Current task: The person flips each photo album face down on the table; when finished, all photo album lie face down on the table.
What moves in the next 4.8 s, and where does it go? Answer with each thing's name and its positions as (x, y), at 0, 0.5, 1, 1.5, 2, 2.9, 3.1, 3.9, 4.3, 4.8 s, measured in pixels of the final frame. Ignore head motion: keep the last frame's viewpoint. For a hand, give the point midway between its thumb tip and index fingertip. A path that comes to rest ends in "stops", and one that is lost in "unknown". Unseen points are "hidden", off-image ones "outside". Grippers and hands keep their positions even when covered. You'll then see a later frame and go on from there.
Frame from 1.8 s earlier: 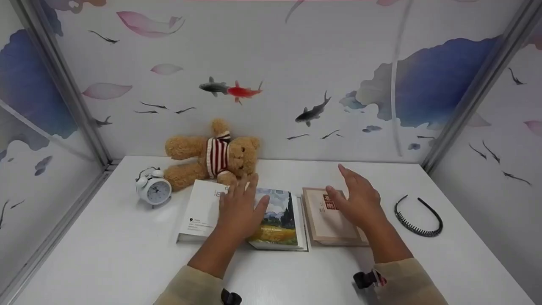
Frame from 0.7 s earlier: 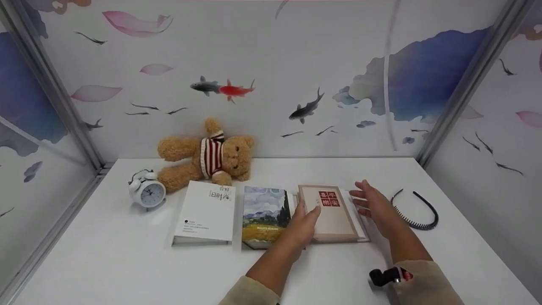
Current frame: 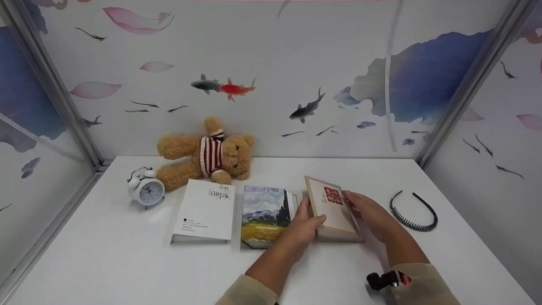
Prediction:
left hand: (318, 204) (323, 201) (331, 198) (333, 199) (331, 211) (333, 219) (331, 220) (333, 226) (303, 200) (252, 187)
right hand: (347, 193) (337, 197) (336, 184) (345, 182) (354, 186) (356, 194) (355, 195) (354, 202) (336, 187) (295, 187)

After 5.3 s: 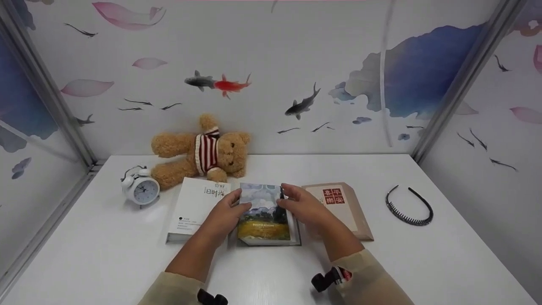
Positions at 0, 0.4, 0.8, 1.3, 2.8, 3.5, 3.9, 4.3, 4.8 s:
photo album with landscape painting cover: (266, 213) (265, 210) (261, 208) (264, 203) (271, 202) (270, 206) stops
left hand: (250, 195) (251, 188) (251, 187) (259, 186) (266, 205) (263, 209) (261, 206) (258, 201) (222, 187)
right hand: (283, 193) (276, 196) (273, 194) (276, 179) (283, 183) (286, 190) (287, 194) (286, 189) (260, 186)

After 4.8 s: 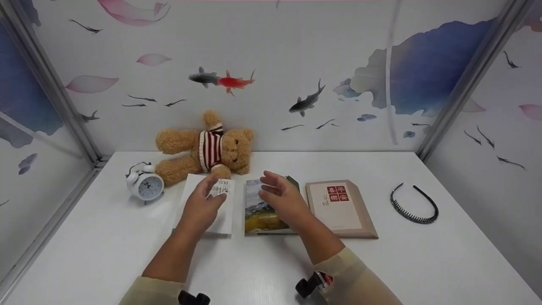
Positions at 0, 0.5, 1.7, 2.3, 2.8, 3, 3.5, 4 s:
white photo album: (204, 206) (204, 206) (203, 204) (207, 198) (210, 197) (215, 197) (208, 204) (205, 207)
left hand: (226, 184) (180, 188) (187, 195) (198, 187) (206, 187) (210, 196) (199, 203) (192, 208)
right hand: (264, 183) (231, 188) (222, 203) (221, 192) (223, 188) (228, 187) (229, 192) (230, 200)

